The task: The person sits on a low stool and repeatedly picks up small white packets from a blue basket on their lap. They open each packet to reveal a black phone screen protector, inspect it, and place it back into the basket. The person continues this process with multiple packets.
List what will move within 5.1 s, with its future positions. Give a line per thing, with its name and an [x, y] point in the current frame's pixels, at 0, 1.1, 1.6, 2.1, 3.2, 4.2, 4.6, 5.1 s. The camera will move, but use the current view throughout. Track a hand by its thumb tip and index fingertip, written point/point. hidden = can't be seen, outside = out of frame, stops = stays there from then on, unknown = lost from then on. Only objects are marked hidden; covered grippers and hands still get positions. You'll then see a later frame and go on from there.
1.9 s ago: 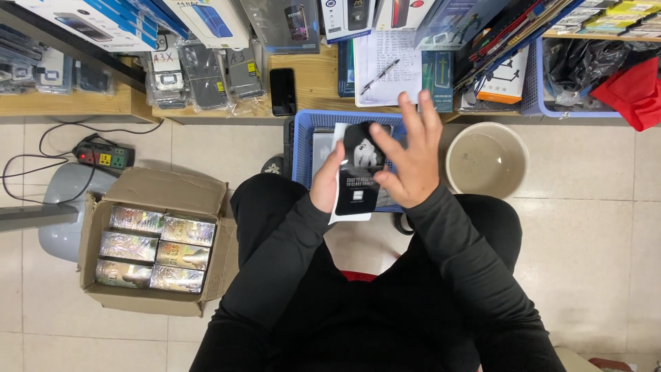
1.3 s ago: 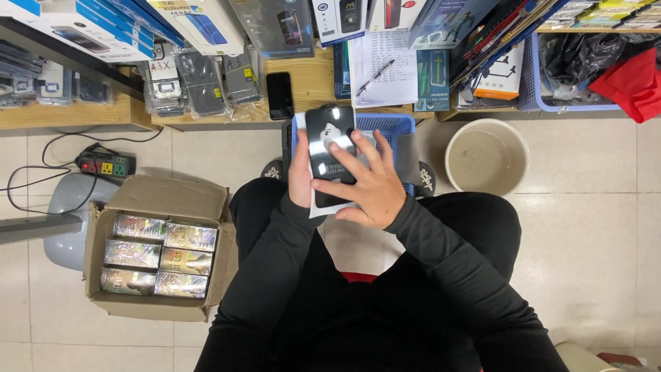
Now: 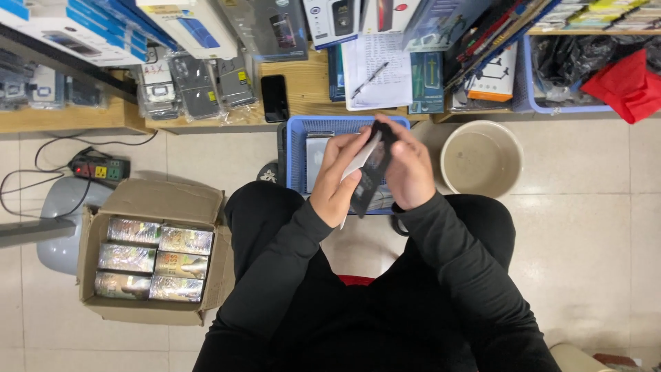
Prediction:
black screen protector: [372, 167] [433, 129] [422, 122] [365, 132] hidden hidden hidden hidden
white packet sleeve: [358, 165] [346, 143] [350, 148] [351, 157] [328, 162] [324, 164] [340, 151] [364, 173]
left hand: [354, 167]/[368, 130] [347, 143]/[341, 149] [341, 145]/[344, 146] [353, 155]/[352, 158] [319, 135]/[318, 138] [290, 125]/[296, 138] [339, 143]/[333, 147] [373, 176]/[362, 169]
right hand: [398, 144]/[383, 115] [496, 108]/[470, 74] [482, 106]/[460, 84] [366, 145]/[378, 110] [330, 197]/[335, 211] [321, 204]/[327, 219] [332, 188]/[335, 203] [389, 136]/[382, 144]

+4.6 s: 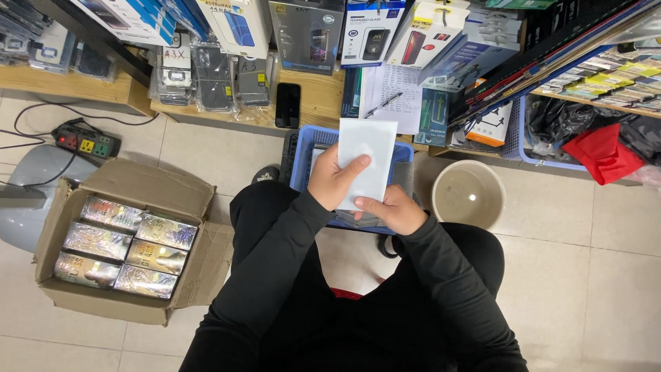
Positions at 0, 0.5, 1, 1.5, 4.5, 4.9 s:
white packet sleeve: [365, 164] [378, 189] [363, 180] [330, 175] [325, 176] [325, 176]
white packet sleeve: [370, 184] [370, 184] [370, 184] [370, 184] [360, 179] [420, 115]
left hand: [371, 155]/[363, 159] [394, 192]/[382, 184] [362, 178]/[363, 138] [327, 168]/[317, 143] outside [368, 246]/[375, 273]
right hand: [353, 197]/[352, 212] [408, 159]/[400, 165] [376, 149]/[371, 157] [421, 146]/[412, 151] [362, 184]/[366, 185] [417, 133]/[419, 135]

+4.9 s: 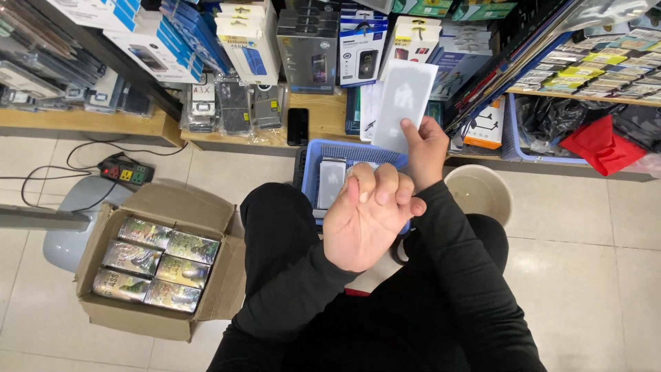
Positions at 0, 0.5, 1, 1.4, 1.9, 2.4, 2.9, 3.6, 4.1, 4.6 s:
white packet sleeve: [404, 105] [419, 112] [394, 132] [378, 143] [352, 157] [363, 153] [397, 195] [393, 201] [373, 179] [361, 172]
black screen protector: hidden hidden hidden hidden hidden [367, 108] [411, 148] [412, 167] [376, 174] [366, 166]
left hand: [353, 183]/[361, 205] [369, 145]/[364, 151] [322, 127]/[317, 137] [336, 125]/[327, 111] [329, 123]/[377, 130] [345, 126]/[387, 140] [395, 161]/[404, 170] [386, 163]/[425, 182] [360, 147]/[396, 160] [355, 140]/[386, 143]
right hand: [406, 124]/[408, 125] [420, 124]/[422, 127] [399, 142]/[400, 143] [383, 153]/[384, 153] [351, 185]/[350, 197] [365, 178]/[359, 178] [439, 147]/[399, 130] [456, 128]/[422, 118] [409, 143]/[386, 122] [384, 166]/[385, 122]

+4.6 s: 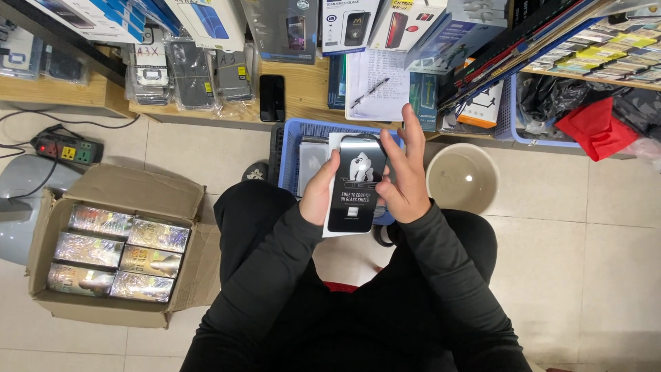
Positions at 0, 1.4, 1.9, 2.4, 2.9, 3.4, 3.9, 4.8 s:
white packet sleeve: [349, 185] [356, 191] [316, 158] [355, 190] [354, 191] [351, 189] [347, 185] [296, 144]
black screen protector: [356, 184] [362, 191] [324, 156] [363, 188] [364, 190] [364, 186] [357, 182] [299, 140]
left hand: [342, 149]/[380, 152] [350, 154]/[385, 164] [292, 122]/[336, 108] [340, 149]/[370, 152] [347, 150]/[386, 159] [342, 156]/[364, 159] [342, 150]/[372, 144] [261, 117]/[318, 104]
right hand: [378, 188]/[382, 131] [386, 193]/[373, 146] [315, 249]/[298, 211] [363, 204]/[349, 158] [376, 192]/[372, 141] [361, 193]/[360, 141] [380, 182]/[383, 126] [358, 198]/[335, 162]

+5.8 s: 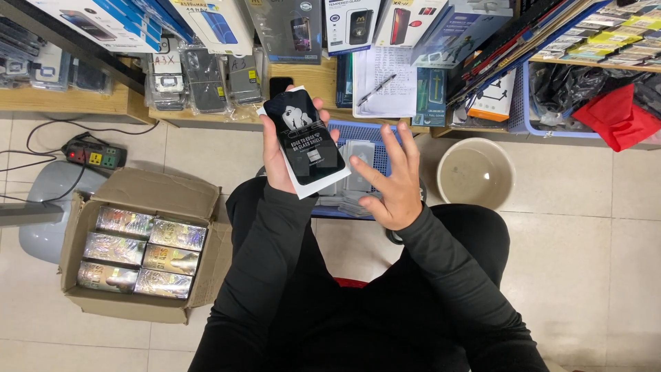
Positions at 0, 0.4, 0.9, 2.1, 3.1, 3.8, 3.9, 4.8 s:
white packet sleeve: [304, 146] [316, 149] [335, 171] [341, 175] [317, 156] [309, 153] [309, 153] [351, 182]
black screen protector: [304, 137] [320, 141] [351, 165] [356, 175] [321, 149] [311, 145] [313, 145] [357, 179]
left hand: [264, 115]/[294, 89] [282, 113]/[304, 91] [334, 143]/[347, 110] [347, 146]/[358, 117] [291, 123]/[310, 105] [277, 121]/[303, 100] [279, 120]/[304, 101] [335, 143]/[362, 126]
right hand: [362, 206]/[347, 160] [342, 228]/[327, 187] [356, 223]/[335, 184] [369, 202]/[349, 163] [343, 232]/[324, 192] [362, 219]/[344, 173] [357, 223]/[339, 179] [372, 189]/[358, 145]

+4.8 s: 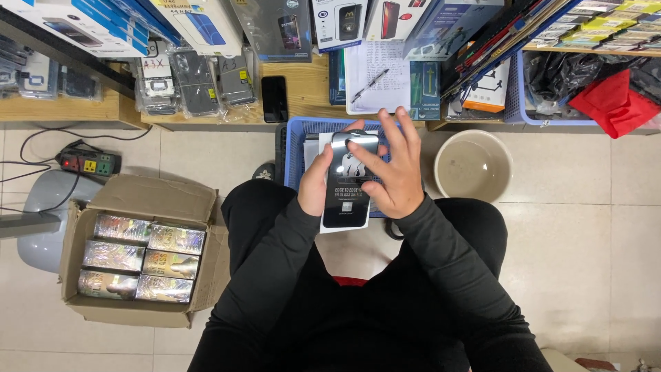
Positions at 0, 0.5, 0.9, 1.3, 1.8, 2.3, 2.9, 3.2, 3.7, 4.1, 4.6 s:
white packet sleeve: [345, 183] [315, 162] [349, 189] [309, 157] [330, 175] [350, 191] [350, 187] [345, 183] [345, 174] [332, 171] [287, 144]
black screen protector: [350, 180] [321, 158] [356, 187] [314, 154] [337, 170] [361, 187] [359, 184] [353, 180] [348, 169] [330, 163] [284, 139]
left hand: [327, 144]/[353, 126] [290, 126]/[317, 100] [339, 150]/[363, 128] [283, 124]/[310, 100] [321, 128]/[348, 117] [339, 163]/[362, 154] [351, 156]/[369, 132] [331, 154]/[355, 129] [320, 134]/[345, 116] [299, 130]/[324, 104] [240, 120]/[255, 87]
right hand: [365, 190]/[349, 146] [326, 232]/[302, 198] [385, 176]/[372, 127] [321, 243]/[296, 206] [334, 219]/[311, 190] [371, 193]/[352, 150] [372, 185]/[366, 130] [371, 178]/[369, 125] [381, 165]/[367, 120] [371, 175]/[350, 136] [354, 218]/[323, 181]

